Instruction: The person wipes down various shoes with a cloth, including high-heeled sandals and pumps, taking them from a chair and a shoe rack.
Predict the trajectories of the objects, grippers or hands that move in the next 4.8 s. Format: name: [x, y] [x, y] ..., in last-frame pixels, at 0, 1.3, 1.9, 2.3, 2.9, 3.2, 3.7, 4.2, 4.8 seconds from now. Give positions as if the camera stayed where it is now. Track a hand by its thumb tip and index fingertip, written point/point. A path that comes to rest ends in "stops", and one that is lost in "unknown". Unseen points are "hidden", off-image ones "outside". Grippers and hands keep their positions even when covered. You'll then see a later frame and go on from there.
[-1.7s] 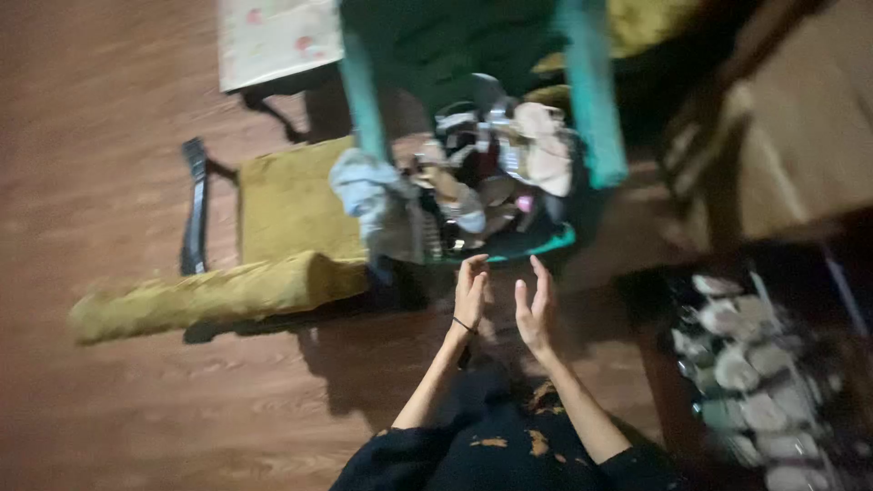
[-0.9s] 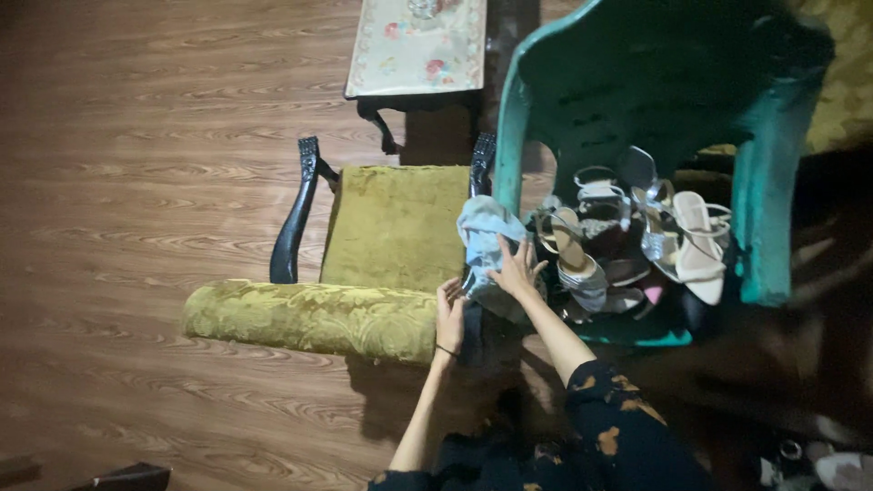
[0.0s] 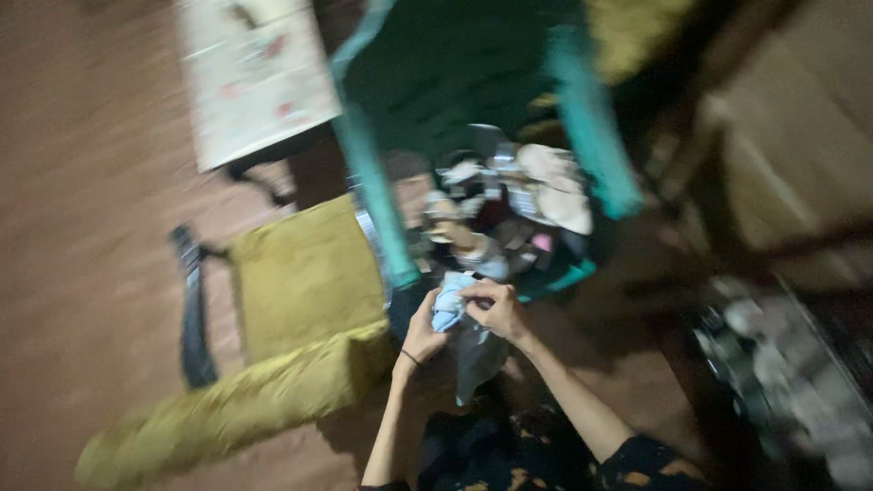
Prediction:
light blue cloth: [461, 314] outside [833, 296] [858, 338] [860, 309] [840, 278] [820, 247] [783, 258] [766, 264]
left hand: [462, 326]/[445, 289] [777, 404]/[764, 374] [750, 354]/[754, 331] [760, 345]/[765, 319] [810, 331]/[808, 298] [793, 326]/[789, 294] [786, 323]/[784, 292] [748, 310]/[753, 280] [754, 313]/[759, 282]
right hand: [471, 304]/[462, 294] outside [786, 314]/[809, 293] [825, 327]/[868, 331] [843, 268]/outside [847, 230]/[863, 227] [860, 230]/[831, 224] [813, 241]/[789, 244] [807, 247]/[778, 253]

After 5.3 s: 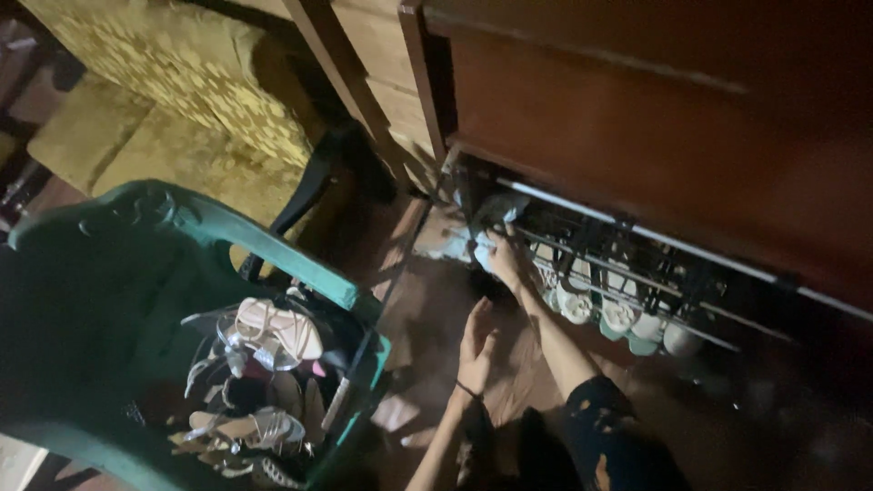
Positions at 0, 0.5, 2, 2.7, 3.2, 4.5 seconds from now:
light blue cloth: [490, 245] [472, 241] [487, 285] [677, 307] [639, 310] [588, 258]
left hand: [494, 335]/[484, 303] [468, 360]/[472, 348] [480, 368]/[483, 357] [519, 344]/[522, 337] [575, 309]/[579, 299] [573, 306]/[576, 293]
right hand: [494, 247]/[490, 232] [466, 257]/[465, 227] [474, 284]/[470, 273] [669, 303]/[696, 281] [638, 330]/[641, 312] [599, 268]/[599, 255]

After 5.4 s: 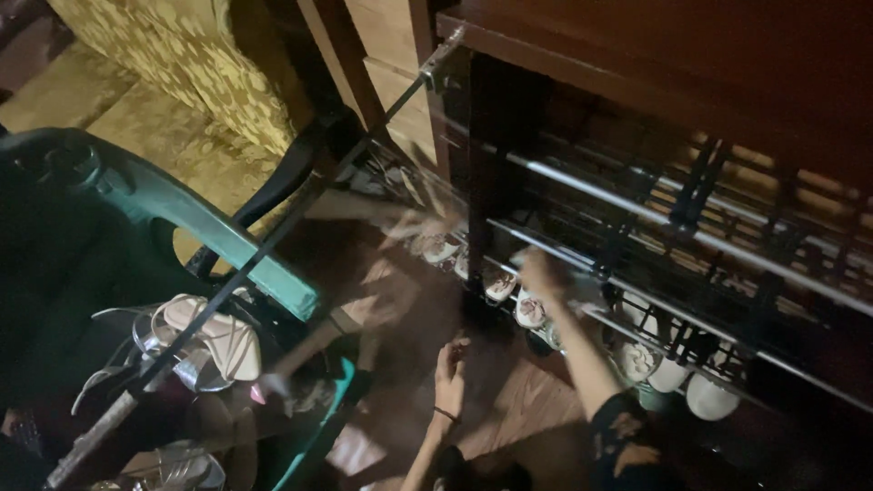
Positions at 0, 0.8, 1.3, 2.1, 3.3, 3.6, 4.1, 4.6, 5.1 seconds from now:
light blue cloth: [562, 286] [666, 365] [533, 365] outside outside outside outside outside outside
left hand: [461, 361]/[462, 342] [487, 382]/[494, 368] [498, 393]/[502, 379] outside outside outside outside outside outside
right hand: [532, 269]/[526, 245] [644, 357]/[656, 328] [540, 353]/[543, 332] outside outside outside outside outside outside

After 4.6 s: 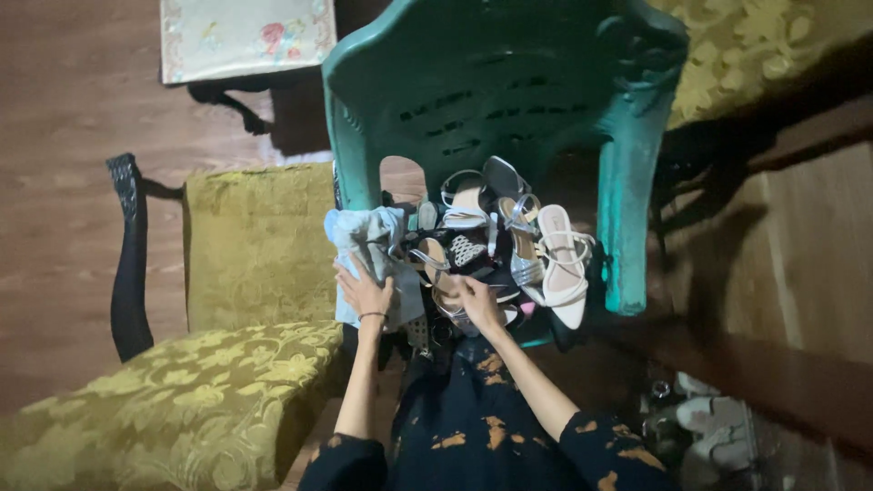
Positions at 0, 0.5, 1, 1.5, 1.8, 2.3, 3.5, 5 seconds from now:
silver ankle-strap sandal: [445, 282] [448, 278] [448, 278] [448, 278] [448, 278] [458, 282] [434, 279] [472, 261]
silver ankle-strap sandal: [524, 245] [524, 245] [524, 245] [524, 245] [524, 245] [524, 245] [524, 245] [548, 240]
cream strappy sandal: [562, 263] [562, 263] [562, 263] [562, 263] [562, 263] [562, 263] [562, 263] [582, 257]
left hand: [391, 279]/[349, 253] [373, 291]/[368, 254] [376, 300]/[375, 264] [395, 315]/[393, 277] [396, 313]/[394, 275] [410, 323]/[408, 286] [432, 308]/[430, 300] [551, 278]/[544, 246]
right hand: [457, 281]/[453, 281] [472, 297]/[468, 290] [472, 325]/[475, 312] [503, 332]/[505, 322] [522, 315]/[521, 308] [466, 313]/[484, 303] [471, 317]/[470, 309] [589, 292]/[581, 294]

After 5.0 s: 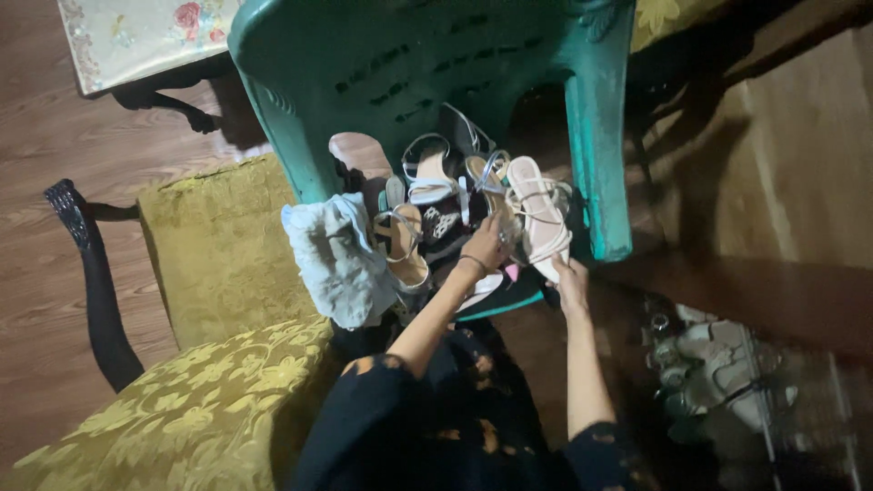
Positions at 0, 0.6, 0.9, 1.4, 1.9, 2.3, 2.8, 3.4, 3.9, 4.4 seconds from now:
silver ankle-strap sandal: [496, 205] [491, 206] [391, 177] [428, 126] [426, 141] [429, 146] [420, 166] stops
cream strappy sandal: [540, 217] [526, 111] [450, 152] [458, 176] stops
black pointed pump: hidden [536, 219] [536, 219] [536, 219] [536, 219] [535, 219] [493, 233] [375, 272] [345, 286] [350, 286]
left hand: [511, 244]/[499, 211] [487, 262]/[486, 236] [399, 241]/[400, 204] [425, 186]/[425, 159] [424, 193]/[428, 169] [436, 192]/[434, 163] [466, 252]/[456, 216] [394, 283]/[382, 256] [374, 294]/[373, 277] [374, 293]/[362, 271]
right hand: [553, 253]/[546, 255] [574, 154]/[561, 158] [496, 164]/[491, 169] [510, 162]/[508, 170] [508, 273]/[541, 257] [517, 278]/[544, 263] [481, 293]/[514, 273] [390, 319]/[428, 279] [447, 284]/[447, 277] [471, 275]/[474, 268]

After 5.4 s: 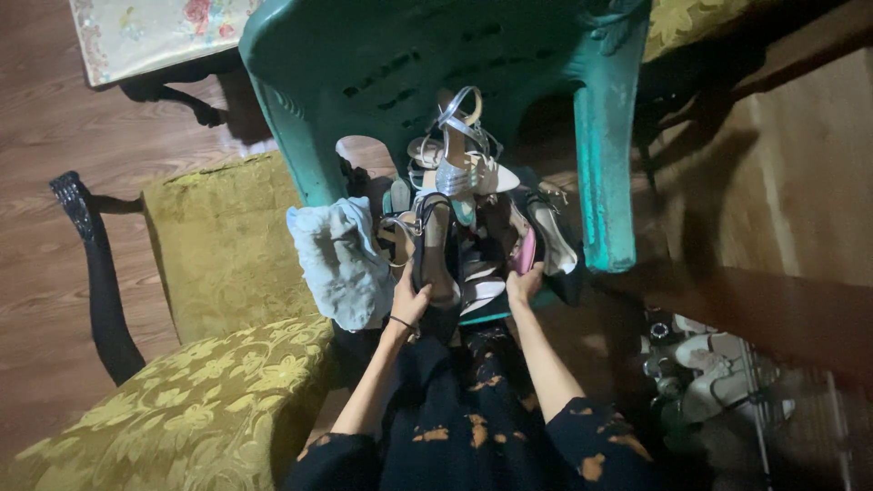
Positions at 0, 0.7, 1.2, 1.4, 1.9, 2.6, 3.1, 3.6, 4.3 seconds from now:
black pointed pump: [438, 262] [513, 244] [504, 233] [502, 232] [494, 224] [494, 224] [517, 231] [527, 258] [527, 258]
pink studded pointed pump: [521, 243] [583, 258] [555, 245] [547, 242] [465, 249] [427, 277] [405, 268] [419, 279] [430, 274]
left hand: [429, 284]/[414, 255] [498, 256]/[486, 235] [497, 252]/[473, 229] [491, 256]/[478, 229] [341, 246]/[356, 230] [434, 282]/[435, 266] [406, 269]/[408, 261] [420, 282]/[424, 278] [432, 274]/[433, 269]
right hand: [516, 266]/[540, 253] [566, 287]/[573, 277] [548, 287]/[550, 271] [543, 282]/[538, 269] [511, 274]/[508, 256] [499, 222]/[501, 215] [518, 277]/[528, 257] [493, 230]/[496, 205] [488, 219]/[501, 214]

